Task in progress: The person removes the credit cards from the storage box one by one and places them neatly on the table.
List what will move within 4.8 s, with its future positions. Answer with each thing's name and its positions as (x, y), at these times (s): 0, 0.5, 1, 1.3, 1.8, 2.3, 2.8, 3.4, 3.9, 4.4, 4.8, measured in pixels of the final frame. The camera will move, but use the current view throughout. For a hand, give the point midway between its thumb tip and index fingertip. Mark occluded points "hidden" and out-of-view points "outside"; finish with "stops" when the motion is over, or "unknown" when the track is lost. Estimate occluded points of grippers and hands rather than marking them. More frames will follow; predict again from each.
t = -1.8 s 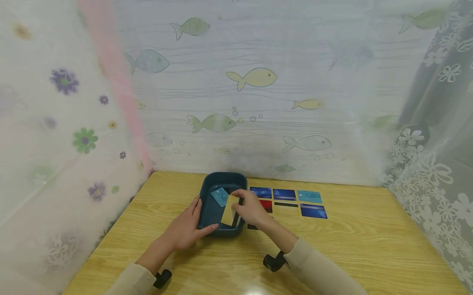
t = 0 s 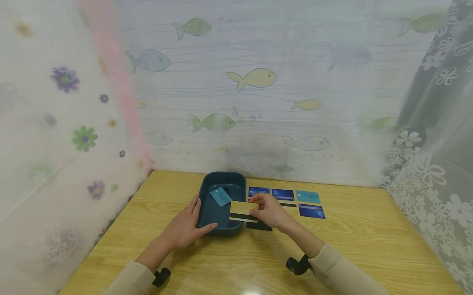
gold card with black stripe: (244, 211) (258, 210) (276, 214) (284, 217) (287, 223) stops
right hand: (246, 208) (259, 206) (277, 209) (285, 215) (287, 219) (285, 221) (284, 223) (284, 224) (271, 211) (254, 205) (241, 202)

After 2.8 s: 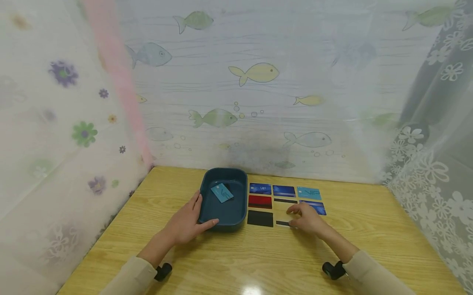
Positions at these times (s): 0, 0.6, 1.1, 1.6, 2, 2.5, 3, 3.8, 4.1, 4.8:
right hand: (285, 220) (285, 221) (273, 208) (255, 202) (242, 199) (229, 198) (219, 195) (220, 190) (220, 195) (223, 193)

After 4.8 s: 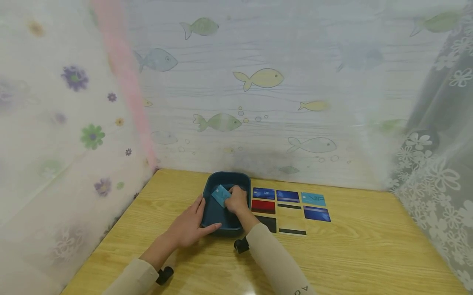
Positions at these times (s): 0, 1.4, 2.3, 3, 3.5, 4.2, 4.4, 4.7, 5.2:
light blue VIP card: (222, 196) (223, 189) (232, 198) (242, 202) (251, 202) (270, 202) (276, 202) (286, 203) (304, 211)
right hand: (226, 197) (225, 184) (234, 192) (246, 197) (255, 198) (273, 197) (279, 198) (289, 199) (306, 206)

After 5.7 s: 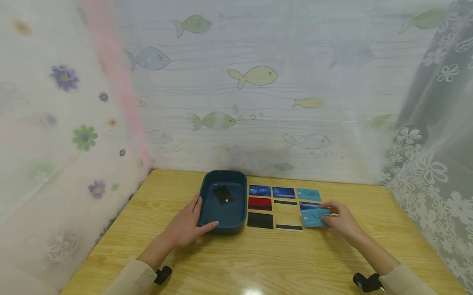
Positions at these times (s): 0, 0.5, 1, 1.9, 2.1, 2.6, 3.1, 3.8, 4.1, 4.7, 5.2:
right hand: (318, 213) (318, 219) (318, 220) (317, 221) (317, 217) (294, 206) (265, 203) (232, 203) (221, 200) (222, 192) (222, 193)

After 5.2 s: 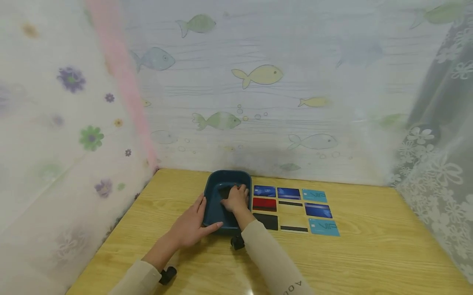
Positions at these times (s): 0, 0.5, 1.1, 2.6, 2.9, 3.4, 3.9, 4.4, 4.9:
glossy black card: (227, 193) (225, 192) (226, 190) (239, 182) (243, 187) (254, 193) (264, 198) (270, 212) (265, 240)
right hand: (226, 193) (227, 193) (228, 186) (240, 181) (245, 185) (255, 190) (266, 195) (273, 208) (267, 234)

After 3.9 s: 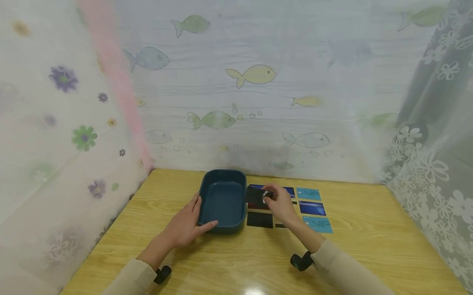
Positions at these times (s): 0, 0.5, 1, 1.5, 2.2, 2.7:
glossy black card: (259, 197) (264, 211) (260, 238) stops
right hand: (261, 194) (267, 207) (262, 232) (261, 236) (260, 239) (272, 217)

